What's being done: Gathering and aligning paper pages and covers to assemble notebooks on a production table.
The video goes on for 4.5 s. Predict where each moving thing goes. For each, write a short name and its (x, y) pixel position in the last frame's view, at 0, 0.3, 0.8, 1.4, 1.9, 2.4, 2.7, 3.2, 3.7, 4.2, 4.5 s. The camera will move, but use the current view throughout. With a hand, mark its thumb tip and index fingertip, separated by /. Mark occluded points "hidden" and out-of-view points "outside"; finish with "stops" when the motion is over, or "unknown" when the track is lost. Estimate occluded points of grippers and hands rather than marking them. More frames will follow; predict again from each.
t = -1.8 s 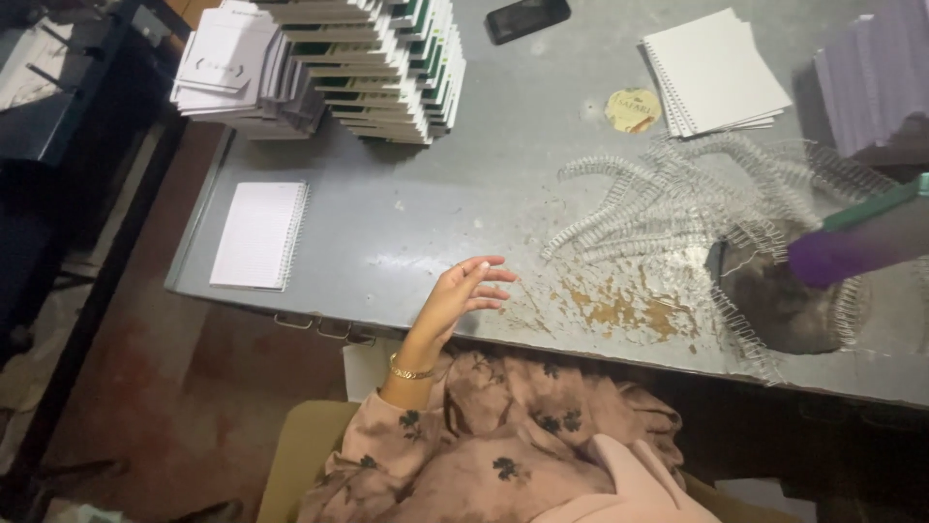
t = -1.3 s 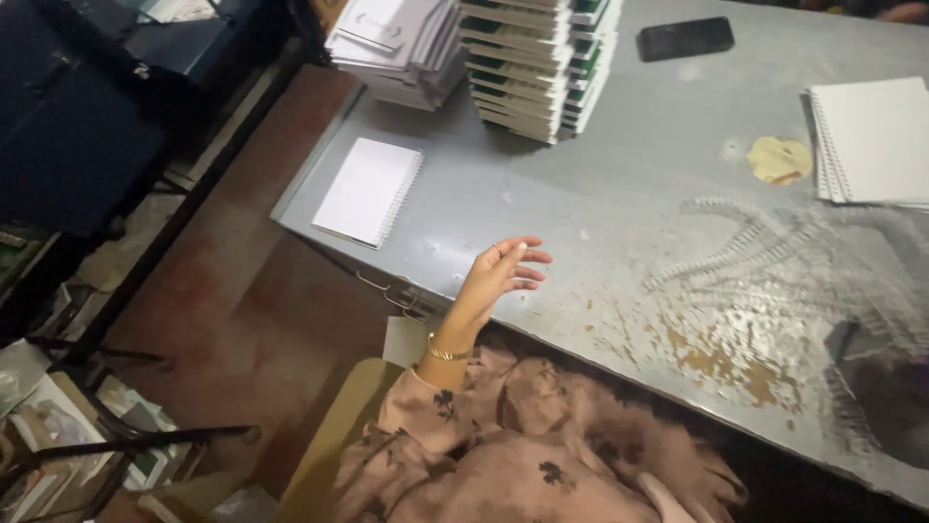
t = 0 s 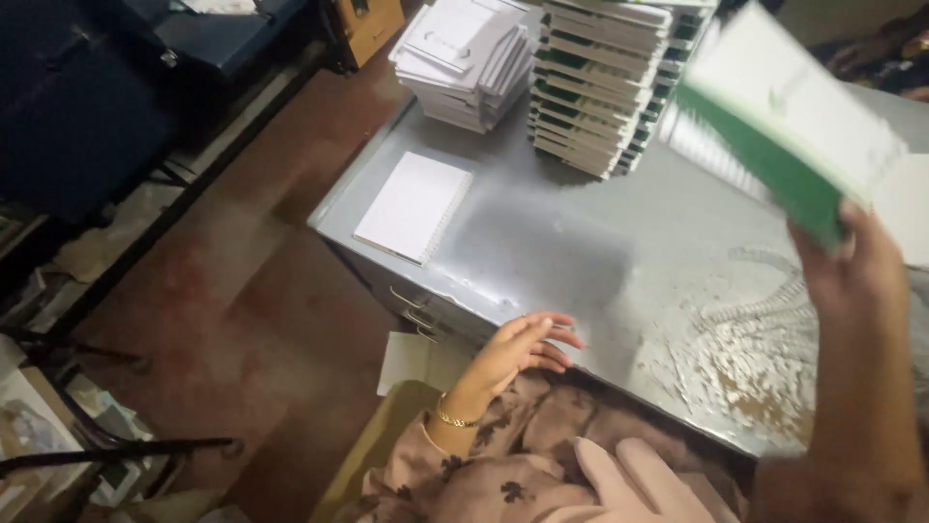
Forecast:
stack of lined punched pages: (711, 153) (628, 243) (538, 339) stops
white punched cover sheet: hidden (637, 322) (596, 384) (595, 376) (595, 377) stops
left hand: (550, 323)/(570, 325) (562, 303)/(618, 319) (546, 348)/(570, 355) (560, 384)/(553, 368) (556, 398)/(551, 372) (557, 394)/(551, 372) (553, 396)/(546, 374) (554, 387)/(549, 374) (524, 361)/(516, 348) (541, 374)/(489, 320) (485, 352)/(466, 324)
right hand: (795, 227)/(831, 215) (686, 396)/(677, 398) (607, 456)/(610, 441) (606, 452)/(591, 432) stops

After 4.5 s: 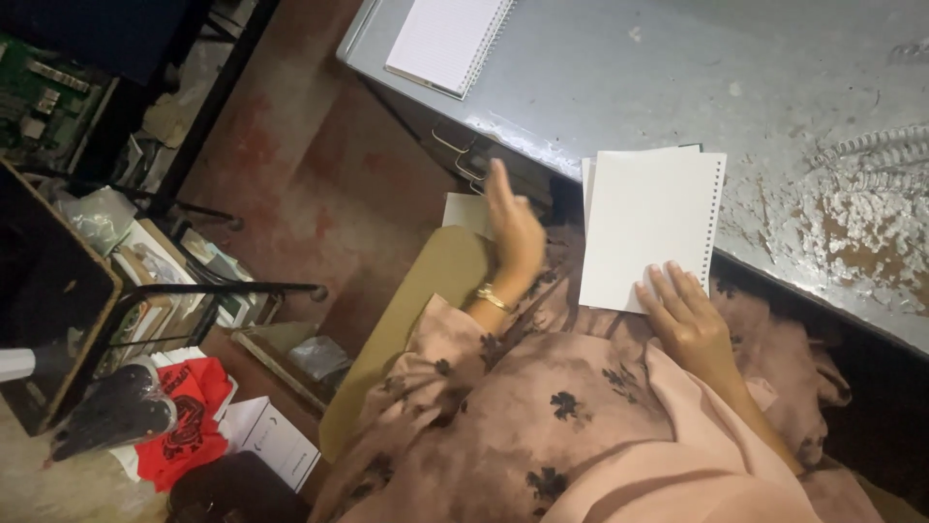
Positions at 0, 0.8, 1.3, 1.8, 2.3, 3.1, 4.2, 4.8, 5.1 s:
stack of lined punched pages: (588, 182) (597, 252) (642, 229) (608, 225) (675, 182) (623, 221) (622, 230) (650, 260) (666, 271)
white punched cover sheet: (652, 231) (671, 228) (834, 211) (683, 209) (629, 225) (822, 171) (713, 207) (745, 263) (793, 244)
left hand: (528, 198)/(505, 166) (580, 194)/(607, 209) (611, 222)/(609, 210) (605, 216)/(608, 204) (605, 200)/(607, 203) (596, 217)/(614, 207) (598, 217)/(627, 203) (621, 237)/(631, 227) (634, 247)/(634, 238)
right hand: (648, 304)/(634, 287) (694, 306)/(687, 281) (854, 305)/(871, 279) (737, 302)/(734, 269) (681, 295)/(665, 274) (843, 279)/(865, 253) (743, 294)/(738, 252) (705, 308)/(682, 307) (768, 288)/(743, 262)

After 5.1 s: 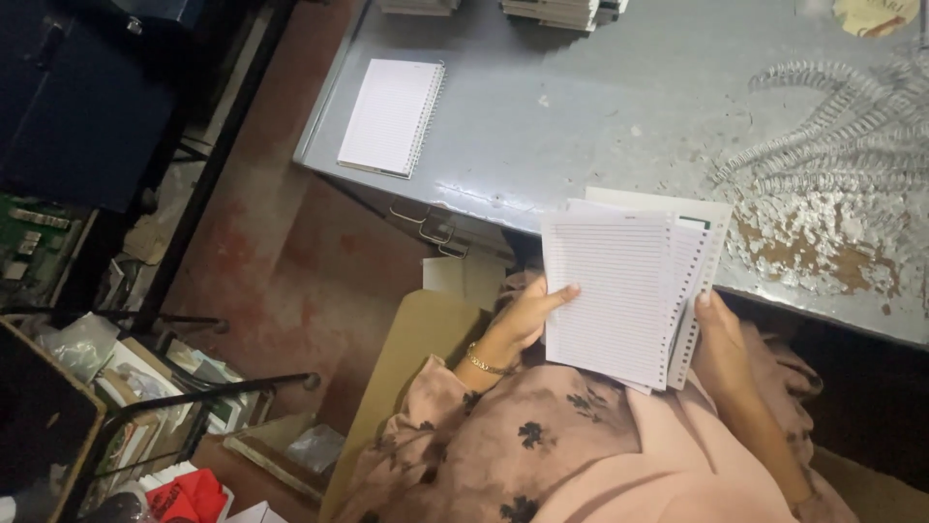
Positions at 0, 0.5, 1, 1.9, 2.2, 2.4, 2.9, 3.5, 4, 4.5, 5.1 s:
stack of lined punched pages: (610, 298) (618, 298) (607, 305) (609, 300) (603, 297) (602, 289) (581, 260) (500, 165) stops
white punched cover sheet: (705, 254) (702, 235) (687, 255) (693, 235) (722, 223) (747, 221) (803, 231) (819, 375) (664, 316) hidden hidden
green and white punched cover: (691, 230) (696, 232) (688, 252) (673, 286) (686, 282) (698, 275) (719, 269) (831, 277) (691, 234) (693, 210) (689, 191)
left hand: (578, 282)/(578, 273) (579, 279)/(580, 271) (574, 286)/(557, 262) (579, 287)/(576, 277) (568, 292)/(576, 277) (566, 286)/(571, 272) (548, 257)/(555, 241) (477, 154)/(477, 145) (621, 255)/(598, 224) (617, 197)/(604, 170) (609, 204)/(591, 185)
right hand: (695, 296)/(672, 277) (691, 292)/(674, 277) (674, 296)/(663, 288) (676, 276)/(664, 289) (709, 272)/(692, 281) (725, 272)/(709, 271) (752, 286)/(757, 268) (862, 321)/(872, 294) (712, 272)/(737, 254) (753, 249)/(781, 224) (739, 249)/(767, 226)

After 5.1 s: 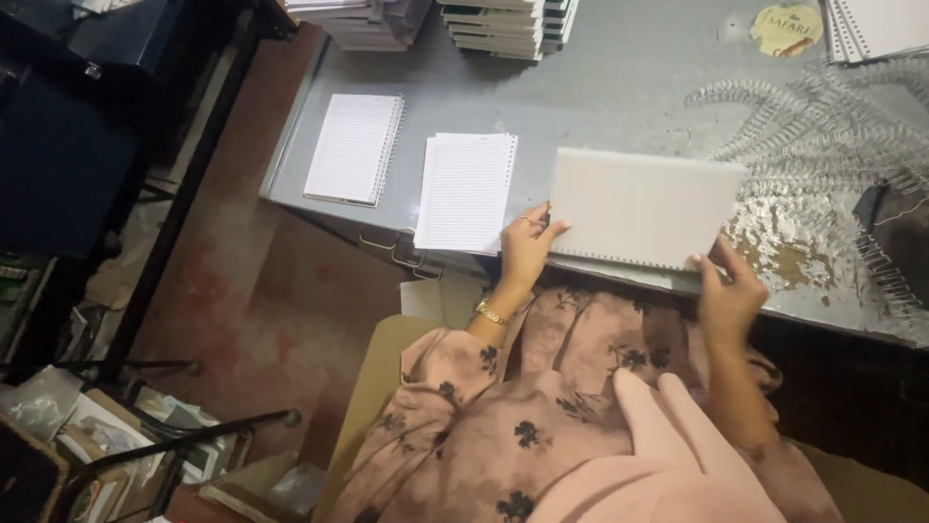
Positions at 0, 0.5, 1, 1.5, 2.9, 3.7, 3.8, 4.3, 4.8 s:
green and white punched cover: (643, 208) (640, 217) (636, 225) (637, 221) (636, 237) stops
left hand: (570, 224)/(552, 207) (560, 237)/(537, 211) (562, 240)/(539, 217) (561, 240)/(539, 216) (572, 245)/(554, 225) (568, 246)/(554, 228) stops
right hand: (695, 259)/(717, 236) (698, 271)/(719, 249) (693, 276)/(715, 255) (693, 275)/(715, 255) (697, 280)/(709, 268) (692, 288)/(710, 264) (689, 290)/(709, 266) (690, 307)/(710, 266) (690, 307)/(709, 268)

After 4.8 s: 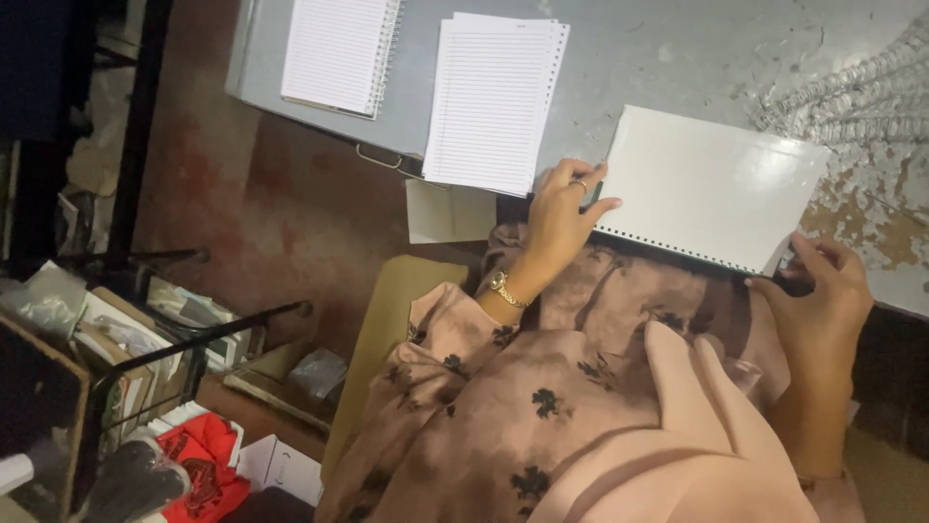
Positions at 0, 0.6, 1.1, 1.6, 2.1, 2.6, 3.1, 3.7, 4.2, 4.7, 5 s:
stack of lined punched pages: (495, 105) (495, 105) (495, 105) (495, 105) (495, 105) (495, 105) (476, 122) (456, 139) (481, 172) (524, 108) (518, 124)
green and white punched cover: (710, 190) (725, 186) (739, 174) (745, 170) (732, 188) (700, 288) stops
left hand: (619, 203)/(604, 167) (621, 199)/(605, 164) (620, 199)/(605, 163) (619, 197)/(604, 165) (616, 188)/(606, 160) (474, 201)/(498, 208) (446, 183)/(449, 191) (416, 197)/(401, 188) (420, 210)/(402, 187) (454, 140)/(415, 118) (460, 144)/(425, 110)
right hand: (755, 279)/(796, 237) (755, 279)/(796, 236) (756, 278)/(798, 235) (753, 278)/(800, 234) (752, 279)/(802, 230) (741, 279)/(755, 244) (673, 321)/(668, 281) (579, 245)/(574, 208) (550, 183)/(550, 156) (601, 132)/(606, 84) (582, 147)/(578, 101)

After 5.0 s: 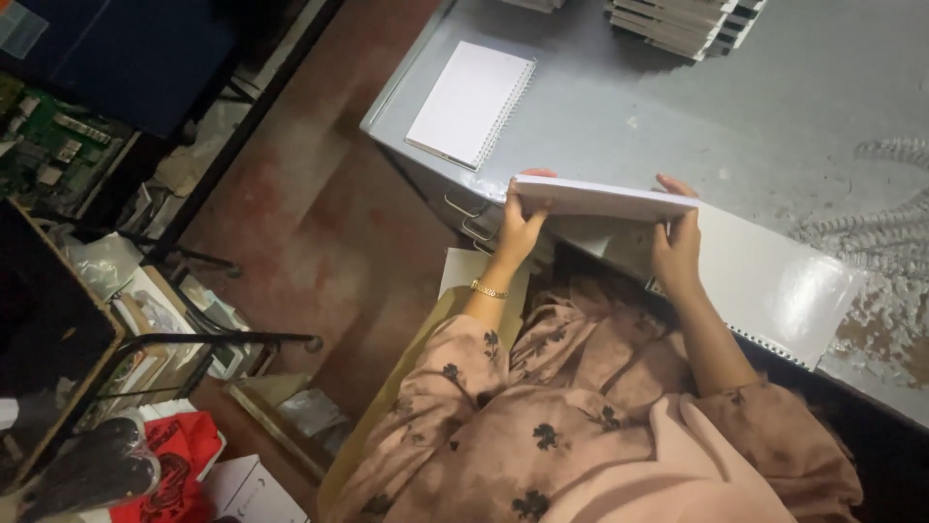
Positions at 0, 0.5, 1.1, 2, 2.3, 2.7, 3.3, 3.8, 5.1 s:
stack of lined punched pages: (604, 198) (605, 196) (611, 195) (621, 264) (656, 300) (666, 277) (541, 264) (517, 223) (529, 223)
green and white punched cover: (769, 288) (769, 288) (769, 288) (769, 288) (769, 288) (769, 288) (769, 288) (738, 255) hidden
left hand: (559, 199)/(538, 168) (556, 199)/(536, 174) (548, 200)/(532, 177) (518, 231)/(534, 234) (557, 264)/(565, 256) (587, 269)/(574, 249) (483, 275)/(472, 238) (461, 258)/(450, 229) (448, 251)/(438, 226)
right hand: (661, 220)/(668, 182) (661, 210)/(667, 197) (668, 217)/(671, 196) (726, 263)/(734, 271) (809, 337)/(786, 311) (757, 320)/(782, 314) (709, 319)/(725, 292) (707, 318)/(725, 289) unknown

